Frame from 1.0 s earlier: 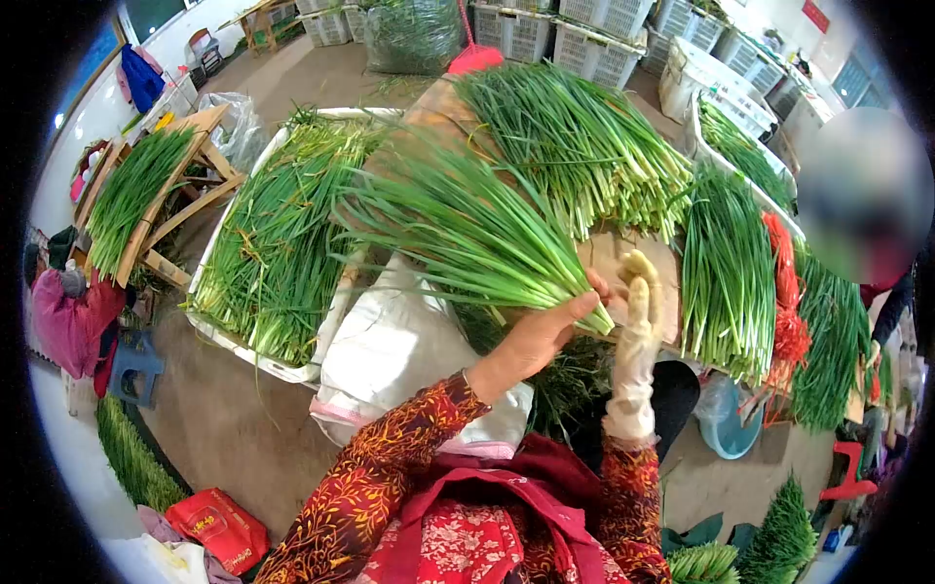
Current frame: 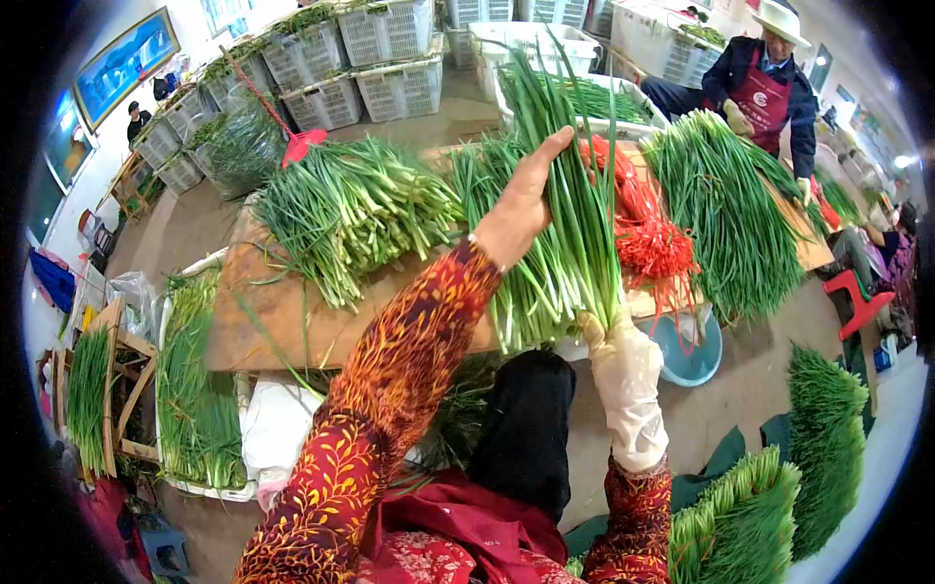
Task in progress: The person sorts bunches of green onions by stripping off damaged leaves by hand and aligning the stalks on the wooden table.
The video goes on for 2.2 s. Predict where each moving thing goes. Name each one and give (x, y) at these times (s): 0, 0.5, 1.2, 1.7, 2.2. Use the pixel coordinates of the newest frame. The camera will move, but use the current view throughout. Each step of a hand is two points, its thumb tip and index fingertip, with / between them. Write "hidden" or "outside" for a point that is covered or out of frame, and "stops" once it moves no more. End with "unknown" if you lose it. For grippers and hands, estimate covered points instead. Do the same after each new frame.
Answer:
large bundle of aligned green onions: (526, 260) (526, 260) (526, 260) (525, 232) (535, 225)
left hand: (569, 138)/(578, 149) (572, 191)/(563, 156) (571, 256)/(591, 237) (492, 274)/(464, 252) (546, 259)/(524, 238)
right hand: (585, 317)/(607, 327) (569, 301)/(593, 314) (578, 264)/(599, 252) (572, 262)/(587, 251) (546, 279)/(568, 242)

